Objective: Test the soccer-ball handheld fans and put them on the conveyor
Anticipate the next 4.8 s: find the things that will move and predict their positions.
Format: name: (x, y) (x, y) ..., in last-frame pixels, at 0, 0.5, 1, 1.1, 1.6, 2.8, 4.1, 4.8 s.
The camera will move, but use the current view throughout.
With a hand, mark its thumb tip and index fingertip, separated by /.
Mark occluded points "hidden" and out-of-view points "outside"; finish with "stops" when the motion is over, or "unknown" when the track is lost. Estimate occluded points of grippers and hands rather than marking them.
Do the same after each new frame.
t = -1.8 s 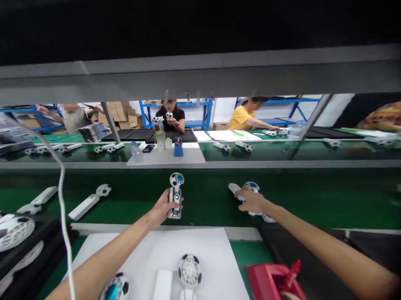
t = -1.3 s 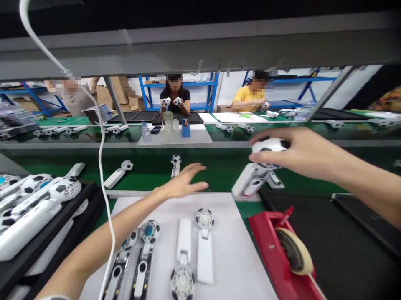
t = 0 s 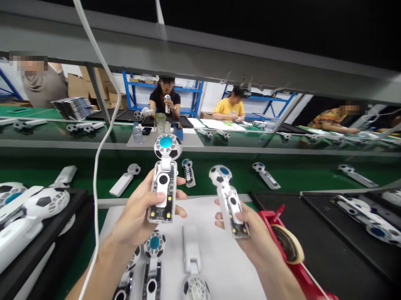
soccer-ball handheld fan: (165, 179) (162, 172) (168, 172) (168, 173) (167, 173) (166, 178) (162, 180) (143, 186)
soccer-ball handheld fan: (229, 202) (199, 173) (198, 174) (198, 173) (200, 172) (205, 177) (233, 172) (211, 173)
left hand: (169, 190)/(173, 171) (171, 188)/(168, 164) (178, 187)/(173, 167) (178, 190)/(174, 168) (176, 187)/(172, 168) (169, 174)/(171, 174) (173, 179)/(164, 176) (148, 177)/(142, 181)
right hand: (232, 210)/(222, 199) (198, 184)/(192, 166) (194, 186)/(191, 166) (194, 186)/(191, 166) (195, 182)/(195, 162) (205, 171)/(198, 176) (223, 172)/(213, 166) unknown

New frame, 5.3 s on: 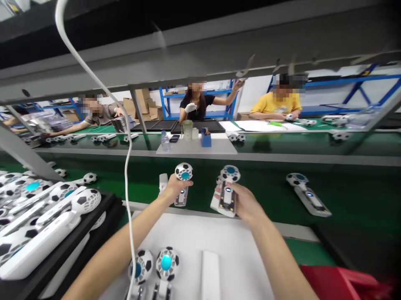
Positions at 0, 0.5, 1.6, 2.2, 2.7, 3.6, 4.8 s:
soccer-ball handheld fan: (182, 185) (187, 184) (208, 190) stops
soccer-ball handheld fan: (228, 190) (210, 192) (234, 187) stops
soccer-ball handheld fan: (217, 196) (217, 196) (259, 195) (238, 185) (218, 188) (210, 189) (217, 191)
soccer-ball handheld fan: (163, 182) (163, 182) (170, 168) (175, 192) (158, 186) (163, 186) (168, 190)
left hand: (192, 178)/(190, 179) (192, 177)/(188, 173) (177, 169)/(177, 168) (187, 199)/(193, 183) (187, 212)/(185, 179) (188, 214)/(183, 178) (187, 209)/(182, 184)
right hand: (225, 183)/(225, 184) (207, 189)/(210, 180) (260, 186)/(257, 191) (239, 192)/(233, 175) (217, 202)/(224, 176) (209, 207)/(216, 174) (210, 204)/(213, 187)

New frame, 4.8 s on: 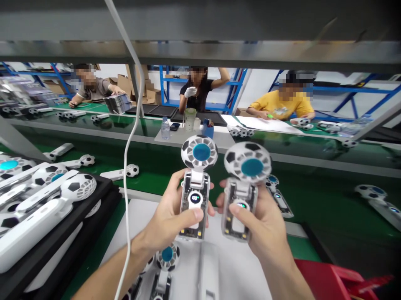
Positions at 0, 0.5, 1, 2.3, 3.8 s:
soccer-ball handheld fan: (242, 191) hidden hidden outside outside
soccer-ball handheld fan: (195, 187) (191, 196) (186, 203) (273, 201) (273, 201)
soccer-ball handheld fan: (210, 273) (210, 273) (210, 273) (210, 273) (238, 181)
soccer-ball handheld fan: (120, 173) (120, 173) (120, 173) (145, 179) (165, 171)

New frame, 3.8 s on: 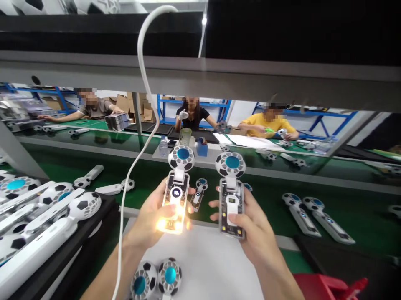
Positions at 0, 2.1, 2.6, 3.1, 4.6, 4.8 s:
soccer-ball handheld fan: (231, 196) outside outside hidden hidden hidden
soccer-ball handheld fan: (169, 280) hidden hidden hidden hidden (162, 287)
soccer-ball handheld fan: (177, 188) hidden hidden (180, 203) (174, 198) (144, 207)
right hand: (228, 210)/(227, 181) outside outside outside unknown

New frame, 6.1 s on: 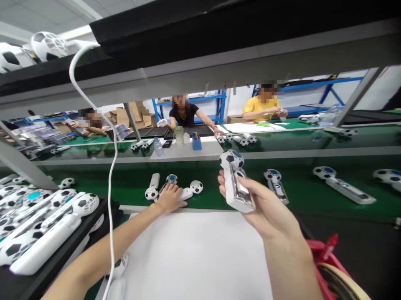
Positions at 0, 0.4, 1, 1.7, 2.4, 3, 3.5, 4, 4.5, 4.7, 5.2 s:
soccer-ball handheld fan: (236, 182) hidden hidden (173, 173) (172, 175) (176, 174) (196, 178) (211, 181) (167, 176) (172, 180) (188, 183)
soccer-ball handheld fan: (187, 193) (195, 187) (151, 184) (140, 174) (139, 172) (142, 174) (136, 169) (144, 175) (140, 180) (145, 184) (159, 185)
soccer-ball handheld fan: (152, 187) (152, 187) (152, 187) (152, 187) (152, 187) (152, 187) (152, 187) (152, 187) (152, 187) (152, 187) (207, 182)
left hand: (184, 194)/(183, 188) (194, 185)/(197, 186) (163, 197)/(173, 179) (171, 204)/(174, 182) (170, 200)/(174, 183) (167, 197)/(173, 183) (154, 181)/(150, 175) (159, 180)/(155, 179) (157, 186)/(154, 180) (162, 183)/(158, 177) (168, 182)/(164, 178)
right hand: (234, 179)/(227, 172) (245, 186)/(236, 168) (225, 196)/(213, 168) (195, 196)/(212, 167) (192, 195)/(207, 166) (193, 192)/(200, 171) unknown

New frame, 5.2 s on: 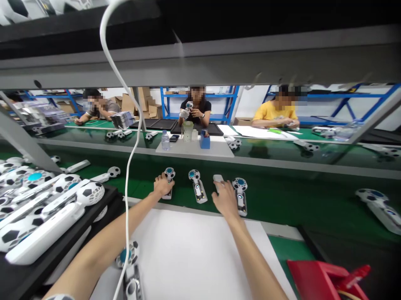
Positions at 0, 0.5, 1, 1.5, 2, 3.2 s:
soccer-ball handheld fan: (131, 272) (131, 272) (149, 264) (169, 198) (186, 188) (181, 184)
soccer-ball handheld fan: (168, 182) (179, 194) stops
soccer-ball handheld fan: (220, 185) (241, 195) (209, 215) (205, 199) hidden (156, 161)
right hand: (211, 193)/(212, 184) (225, 186)/(233, 181) (201, 193)/(206, 187) (203, 195)/(205, 188) (231, 195)/(224, 175) (213, 203)/(217, 176)

